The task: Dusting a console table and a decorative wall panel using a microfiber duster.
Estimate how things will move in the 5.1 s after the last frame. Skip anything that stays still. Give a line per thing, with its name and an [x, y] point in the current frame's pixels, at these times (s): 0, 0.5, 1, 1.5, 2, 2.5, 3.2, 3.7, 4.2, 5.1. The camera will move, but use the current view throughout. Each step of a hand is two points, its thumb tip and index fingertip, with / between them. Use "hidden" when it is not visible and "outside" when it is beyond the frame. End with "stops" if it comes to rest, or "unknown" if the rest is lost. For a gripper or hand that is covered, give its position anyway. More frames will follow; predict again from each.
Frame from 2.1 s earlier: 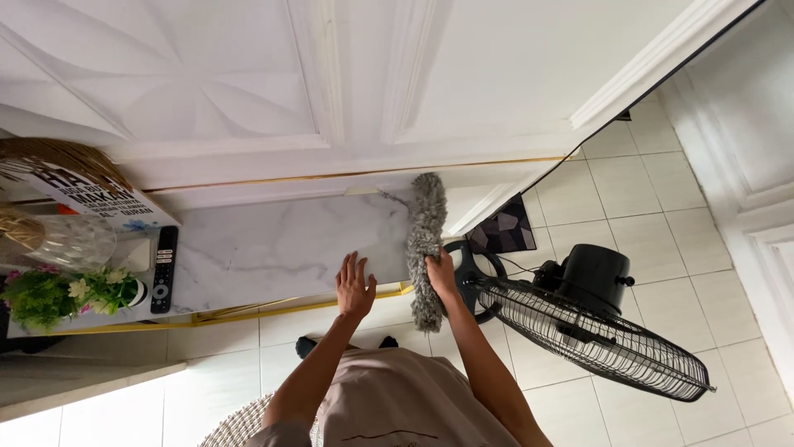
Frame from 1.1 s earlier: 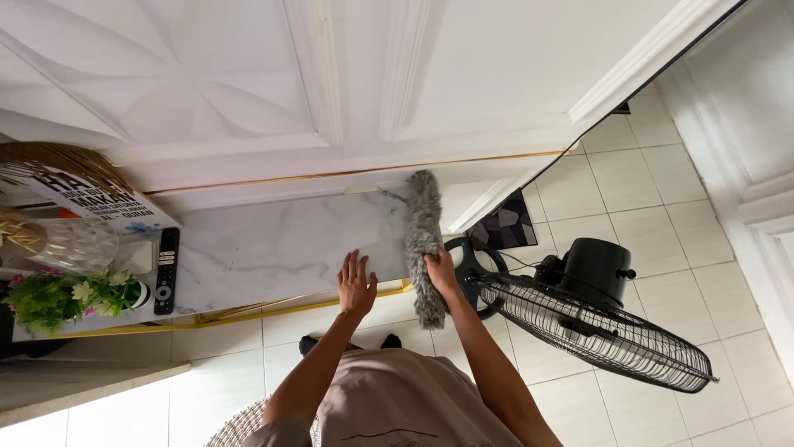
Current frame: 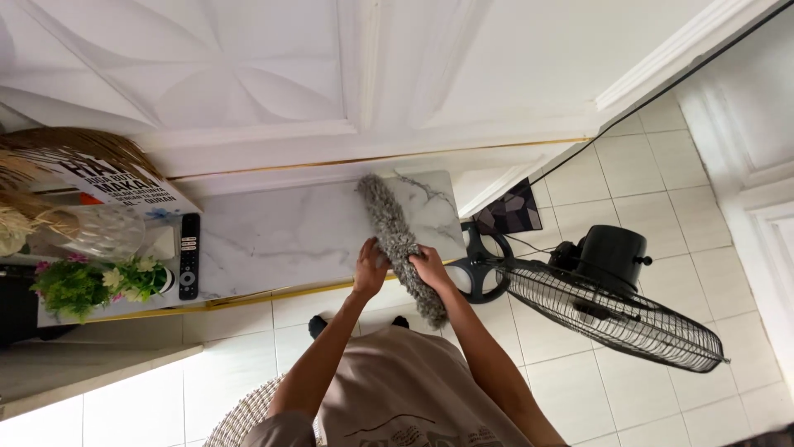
gray fluffy microfiber duster: [402, 251] [361, 261] [292, 266] [288, 269] [257, 308] [291, 295] [361, 243] [393, 241] [360, 254] [461, 264]
left hand: [390, 262]/[382, 242] [344, 258]/[347, 255] [280, 268]/[291, 269] [277, 273]/[289, 271] [257, 315]/[267, 313] [286, 309]/[290, 304] [349, 254]/[347, 244] [332, 250]/[339, 246] [329, 242]/[335, 235] [321, 244]/[325, 244]
right hand: [410, 256]/[407, 252] [367, 269]/[363, 264] [297, 274]/[296, 269] [287, 281]/[286, 266] [260, 324]/[261, 304] [329, 277]/[327, 275] [373, 262]/[375, 244] [387, 272]/[395, 258] [371, 283]/[368, 256] [461, 283]/[468, 264]

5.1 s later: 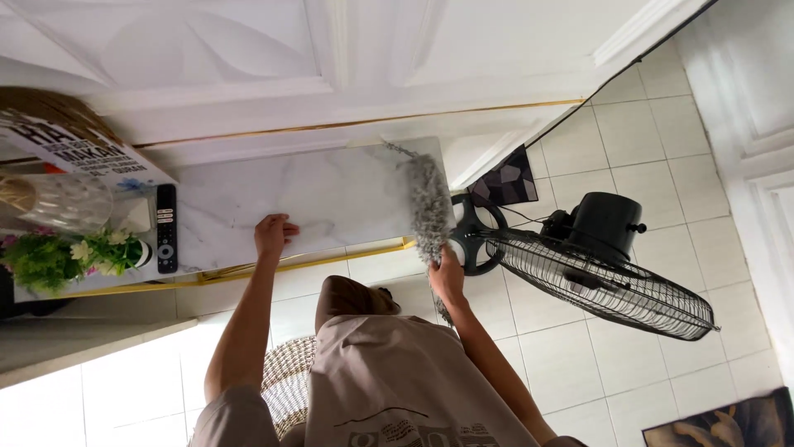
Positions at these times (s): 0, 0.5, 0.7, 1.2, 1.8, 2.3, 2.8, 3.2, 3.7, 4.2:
gray fluffy microfiber duster: [433, 240] [429, 240] [412, 249] [421, 235] [413, 229] [416, 224] [432, 221] [420, 226] [407, 232] [410, 226]
left hand: [285, 217]/[290, 217] [297, 220]/[297, 216] [304, 223]/[301, 219] [313, 234]/[304, 224] [322, 242]/[305, 227] [319, 247]/[306, 227] [320, 249]/[306, 227] [322, 250]/[308, 229] [322, 252]/[307, 231] [319, 246]/[307, 232]
right hand: [432, 259]/[441, 240] [431, 259]/[437, 245] [421, 265]/[427, 248] [426, 250]/[434, 227] [413, 242]/[426, 226] [422, 237]/[425, 218] [430, 228]/[440, 213] [418, 232]/[424, 217] [410, 239]/[411, 229] [409, 236]/[415, 220]

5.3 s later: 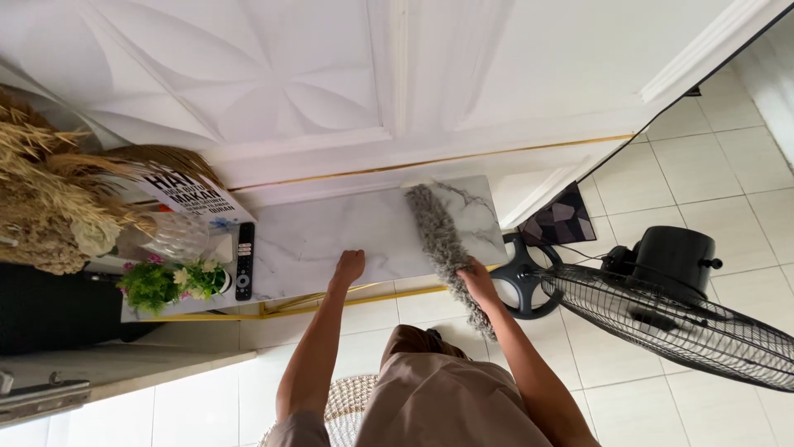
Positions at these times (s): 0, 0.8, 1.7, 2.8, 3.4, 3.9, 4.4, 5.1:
gray fluffy microfiber duster: [450, 260] [461, 260] [397, 273] [348, 264] [320, 295] [311, 295] [325, 294] [342, 302]
left hand: [361, 257]/[361, 256] [384, 266]/[358, 268] [377, 277]/[358, 269] [357, 287]/[351, 266] [305, 293]/[325, 288] [300, 298]/[320, 292] [307, 298]/[321, 296] [348, 306]/[345, 298]
right hand: [459, 269]/[458, 257] [458, 266]/[462, 254] [412, 286]/[410, 267] [356, 273]/[351, 252] [313, 305]/[326, 282] [298, 305]/[312, 285] [318, 302]/[323, 287] [341, 317]/[340, 306]

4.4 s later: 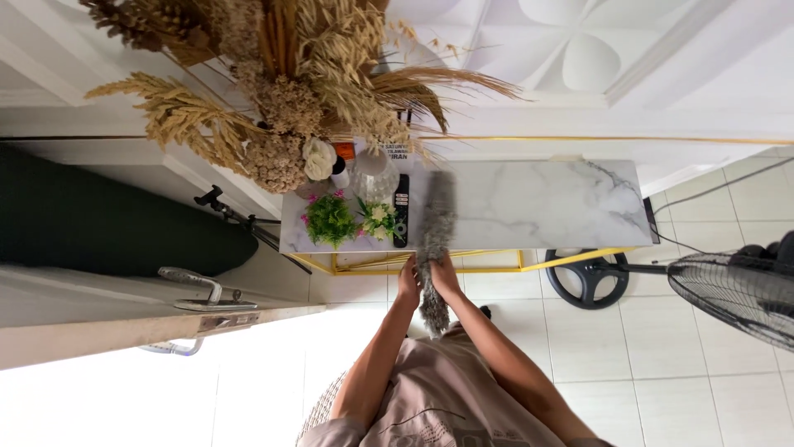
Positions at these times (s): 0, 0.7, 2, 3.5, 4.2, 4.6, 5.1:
gray fluffy microfiber duster: [432, 253] [445, 264] [516, 255] [596, 252] [588, 261] [589, 256] [562, 243]
left hand: [410, 256]/[420, 256] [451, 268]/[443, 262] [527, 261]/[509, 265] [597, 265]/[598, 247] [571, 276]/[577, 268] [568, 272]/[580, 268] [548, 259]/[550, 258]
right hand: [432, 259]/[432, 246] [449, 277]/[444, 267] [521, 269]/[513, 273] [583, 267]/[594, 234] [587, 271]/[605, 243] [586, 266]/[608, 237] [557, 257]/[572, 223]

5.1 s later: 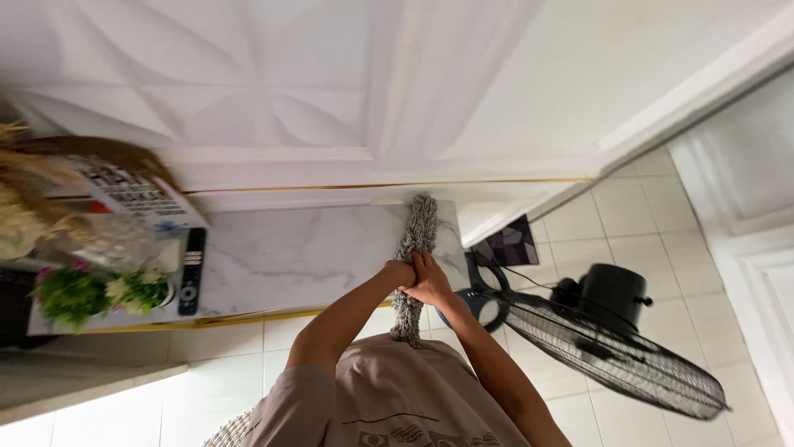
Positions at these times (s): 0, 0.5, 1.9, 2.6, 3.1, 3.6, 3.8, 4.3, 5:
gray fluffy microfiber duster: [412, 269] [353, 261] [284, 278] [268, 269] [320, 259] [386, 260] [420, 258] [452, 274] [450, 285]
left hand: [404, 286]/[410, 283] [349, 280]/[352, 277] [294, 294]/[295, 285] [286, 303]/[288, 298] [327, 280]/[327, 272] [386, 269]/[386, 263] [416, 275]/[415, 270] [450, 293]/[448, 287] [457, 288]/[456, 292]
right hand: [397, 287]/[413, 249] [342, 289]/[346, 242] [271, 306]/[266, 263] [265, 295]/[262, 257] [313, 281]/[316, 246] [380, 283]/[388, 247] [412, 279]/[426, 244] [441, 289]/[463, 259] [436, 304]/[460, 273]

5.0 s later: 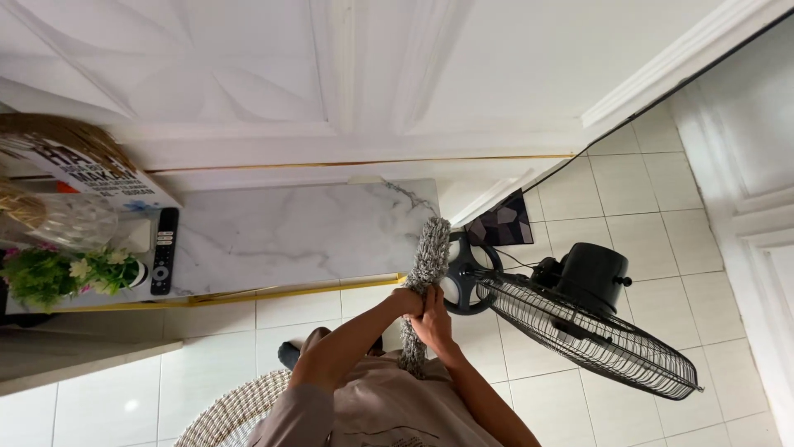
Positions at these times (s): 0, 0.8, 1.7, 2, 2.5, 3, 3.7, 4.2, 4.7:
gray fluffy microfiber duster: [421, 293] [427, 280] [409, 251] [360, 258] [261, 283] [250, 264] [314, 265] [437, 262] [437, 265]
left hand: [427, 297]/[427, 301] [413, 295]/[424, 298] [329, 288]/[324, 268] [282, 284]/[280, 273] [247, 294]/[242, 274] [242, 303]/[235, 282] [287, 296]/[281, 276] [347, 285]/[341, 269] [348, 281]/[341, 268]
right hand: [405, 313]/[431, 281] [414, 281]/[424, 250] [395, 251]/[402, 221] [354, 259]/[351, 229] [234, 273]/[244, 238] [220, 249]/[205, 217] [298, 243]/[291, 214] [427, 230]/[429, 204] [422, 243]/[416, 218]

